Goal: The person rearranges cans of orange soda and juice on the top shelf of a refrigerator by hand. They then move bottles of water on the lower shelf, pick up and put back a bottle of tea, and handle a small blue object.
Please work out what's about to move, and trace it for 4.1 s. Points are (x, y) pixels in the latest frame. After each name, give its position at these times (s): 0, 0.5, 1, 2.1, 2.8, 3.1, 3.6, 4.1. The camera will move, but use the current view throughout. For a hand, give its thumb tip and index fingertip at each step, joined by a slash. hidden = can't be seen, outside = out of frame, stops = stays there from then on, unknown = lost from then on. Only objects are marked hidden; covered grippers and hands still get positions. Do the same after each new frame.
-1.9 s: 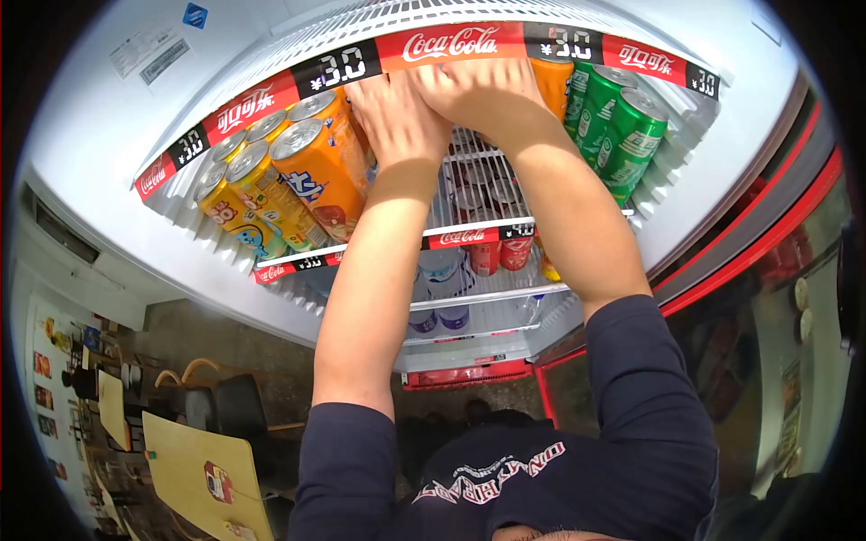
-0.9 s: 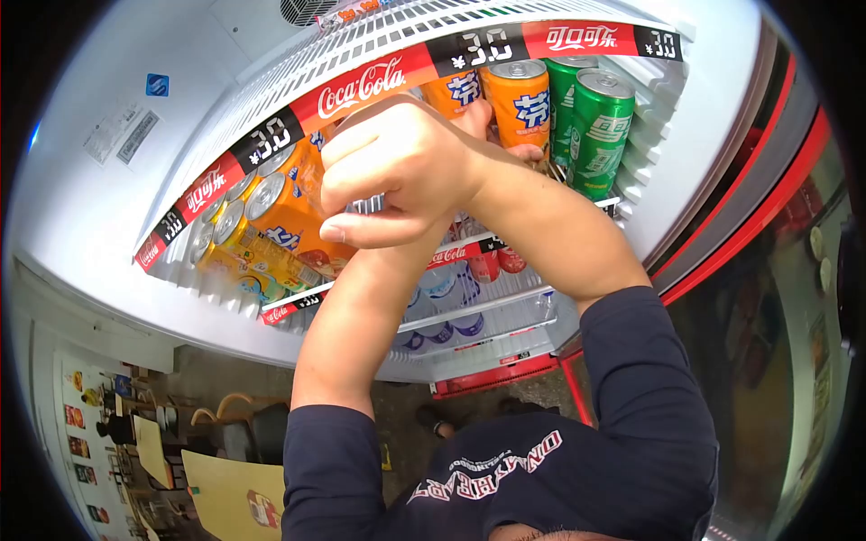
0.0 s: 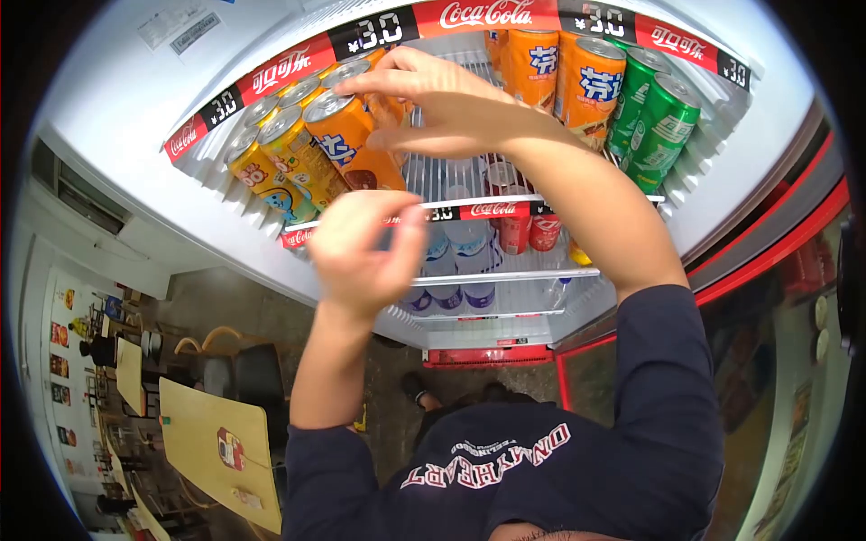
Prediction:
orange Fanta can: (353, 142) (411, 128) hidden (542, 60) stops
orange Fanta can: (374, 92) (374, 92) (374, 92) (395, 74) (617, 133) stops
orange Fanta can: hidden hidden hidden hidden (381, 100) (381, 100) (399, 129) (539, 142)
left hand: (414, 207)/(409, 191) (438, 191)/(381, 131) (515, 135)/(499, 111) (419, 108)/(408, 74) (648, 128)/(615, 61) (569, 74)/(550, 35) (415, 85)/(381, 50) (553, 119)/(509, 45)
right hand: (378, 137)/(353, 86) (394, 110)/(401, 43) (422, 122)/(412, 93) (435, 84)/(459, 85) (602, 191)/(608, 214) (589, 205)/(604, 226) stops

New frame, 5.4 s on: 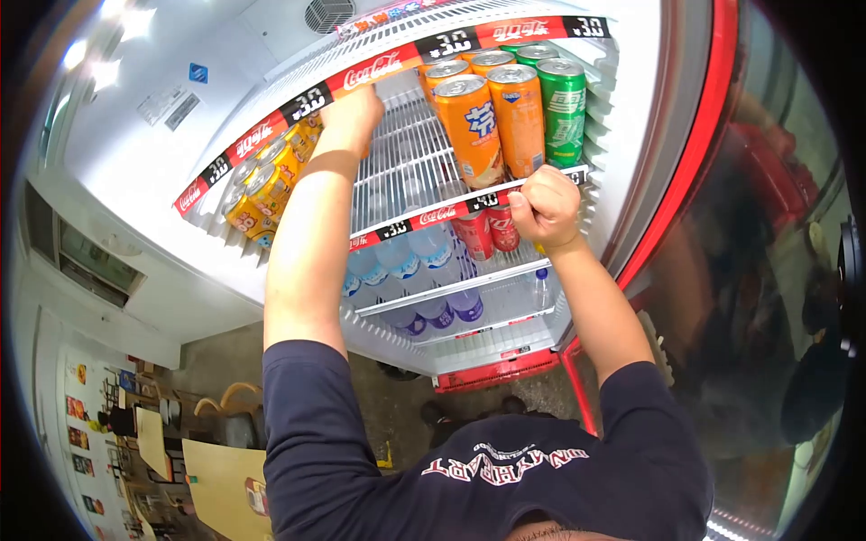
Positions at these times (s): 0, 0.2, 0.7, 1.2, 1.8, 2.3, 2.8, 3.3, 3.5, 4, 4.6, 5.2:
orange Fanta can: hidden hidden (342, 125) (342, 125) (370, 114) (395, 104) (412, 99) (412, 96) (408, 97) (382, 130) stops
yellow Qoo juice can: (275, 193) (275, 193) (275, 193) (275, 193) (275, 193) (275, 193) (275, 193) (275, 193) (275, 193) (275, 193) (293, 221) (324, 203)
left hand: (368, 91)/(364, 80) (383, 84)/(376, 73) (401, 59)/(385, 38) (402, 54)/(386, 34) (377, 63)/(362, 41) (394, 51)/(381, 36) (421, 96)/(414, 86) (418, 90)/(409, 80) (422, 93)/(408, 82) (362, 125)/(347, 113) (281, 211)/(250, 188) (338, 172)/(315, 157)

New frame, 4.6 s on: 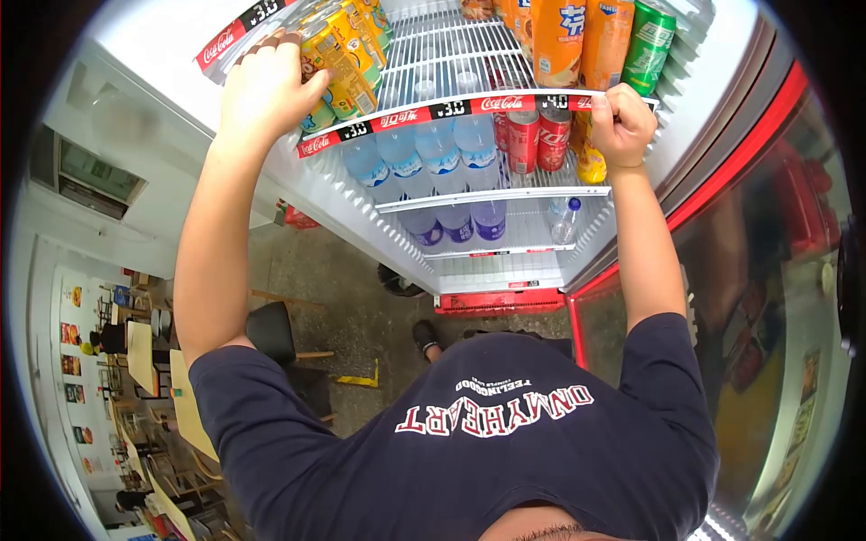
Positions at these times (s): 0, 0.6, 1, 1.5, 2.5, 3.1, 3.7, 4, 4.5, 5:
yellow Qoo juice can: (341, 74) (391, 51) (469, 4) outside outside hidden hidden hidden hidden hidden
yellow Qoo juice can: hidden hidden (339, 47) (339, 47) (398, 40) (487, 4) (487, 1) (487, 1) hidden hidden
yellow Qoo juice can: hidden hidden hidden hidden hidden (352, 27) (363, 44) (375, 38) (491, 19) (496, 12)
yellow Qoo juice can: (311, 114) (311, 114) (311, 114) (311, 114) (311, 114) (311, 114) (311, 114) (311, 114) (311, 114) (318, 97)
left hand: (323, 71)/(290, 45) (410, 28)/(379, 17) outside outside (428, 12)/outside outside (365, 17)/(333, 2) (402, 13)/outside outside (362, 31)/outside

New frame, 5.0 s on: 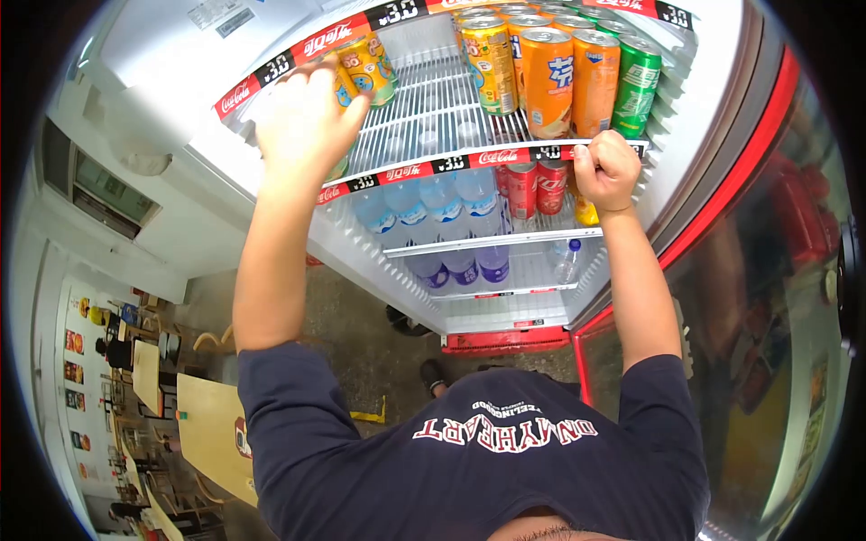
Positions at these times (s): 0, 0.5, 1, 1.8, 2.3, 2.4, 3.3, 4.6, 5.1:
yellow Qoo juice can: (329, 151) (331, 128) (481, 86) (498, 82) stops
yellow Qoo juice can: (322, 113) (322, 113) (322, 113) (328, 132) (384, 96) (410, 85) hidden (444, 35) hidden
yellow Qoo juice can: (369, 69) (369, 69) (369, 69) (369, 69) hidden hidden hidden (384, 80) (435, 54)
left hand: (367, 91)/(327, 56) (353, 116)/(332, 91) (500, 70)/(461, 28) (331, 102)/(298, 79) (385, 75)/(367, 42) (401, 58)/(378, 47) (443, 14)/outside (394, 47)/(371, 33) (437, 18)/(412, 11)

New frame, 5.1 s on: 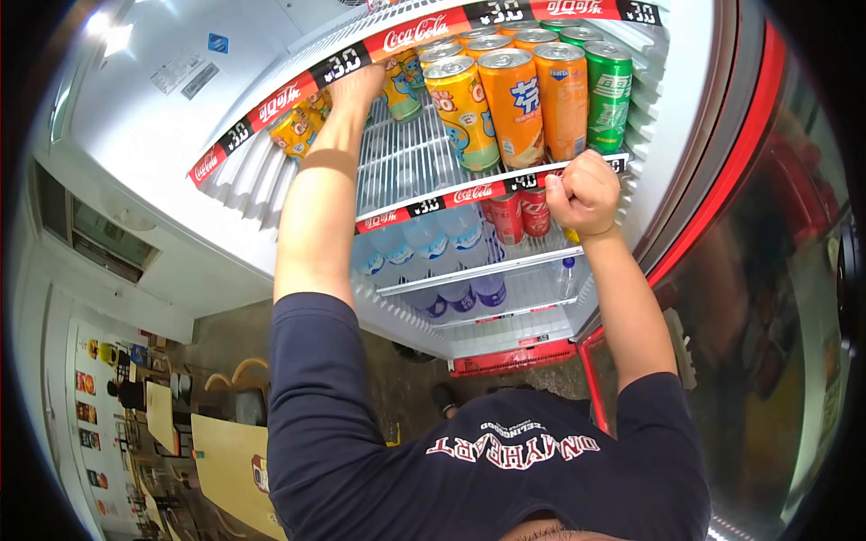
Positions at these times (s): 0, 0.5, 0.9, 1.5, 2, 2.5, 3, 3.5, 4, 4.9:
yellow Qoo juice can: (401, 89) (413, 78) (410, 74) (410, 74) hidden hidden hidden hidden hidden hidden
yellow Qoo juice can: hidden (340, 98) (353, 116) (390, 98) (415, 85) (410, 83) (410, 83) hidden hidden hidden
yellow Qoo juice can: (294, 135) (294, 135) (294, 135) (294, 135) (294, 135) (317, 156) (337, 135) (413, 95) (414, 91) hidden
yellow Qoo juice can: hidden hidden hidden hidden (303, 133) (303, 133) (303, 133) (303, 133) (325, 144) (399, 122)
left hand: (398, 51)/(373, 46) (415, 43)/(395, 32) (353, 86)/(338, 79) (393, 74)/(379, 59) (418, 57)/(389, 55) (318, 124)/(296, 125) (349, 106)/(331, 74) (421, 68)/(400, 54) (340, 87)/(323, 82) (409, 97)/(380, 55)

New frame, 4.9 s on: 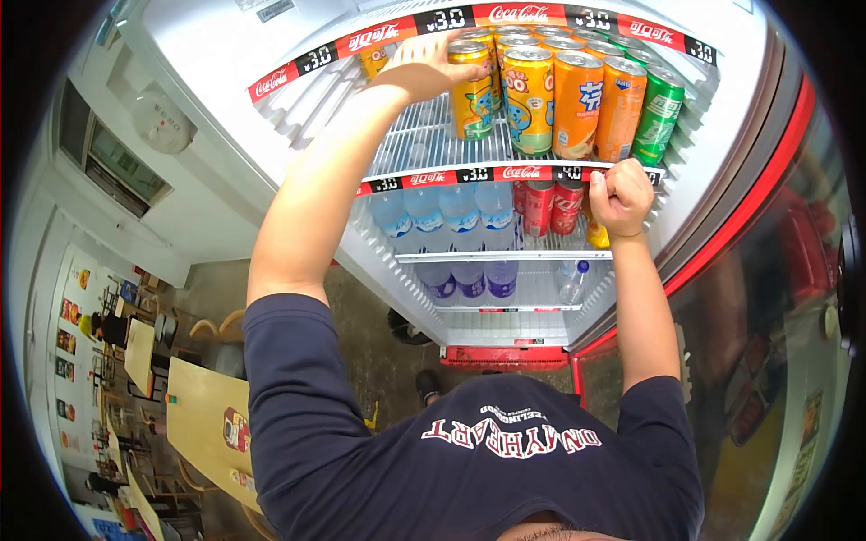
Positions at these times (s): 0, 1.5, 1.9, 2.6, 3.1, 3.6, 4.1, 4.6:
yellow Qoo juice can: (377, 61) (377, 61) (394, 84) (434, 98) (475, 127) (493, 135) (485, 109) (485, 109)
left hand: (481, 72)/(460, 29) (429, 24)/(424, 29) (399, 49)/(382, 26) (426, 69)/(408, 38) (464, 97)/(444, 72) (505, 116)/(483, 90) (465, 85)/(462, 80) (410, 35)/(434, 49)

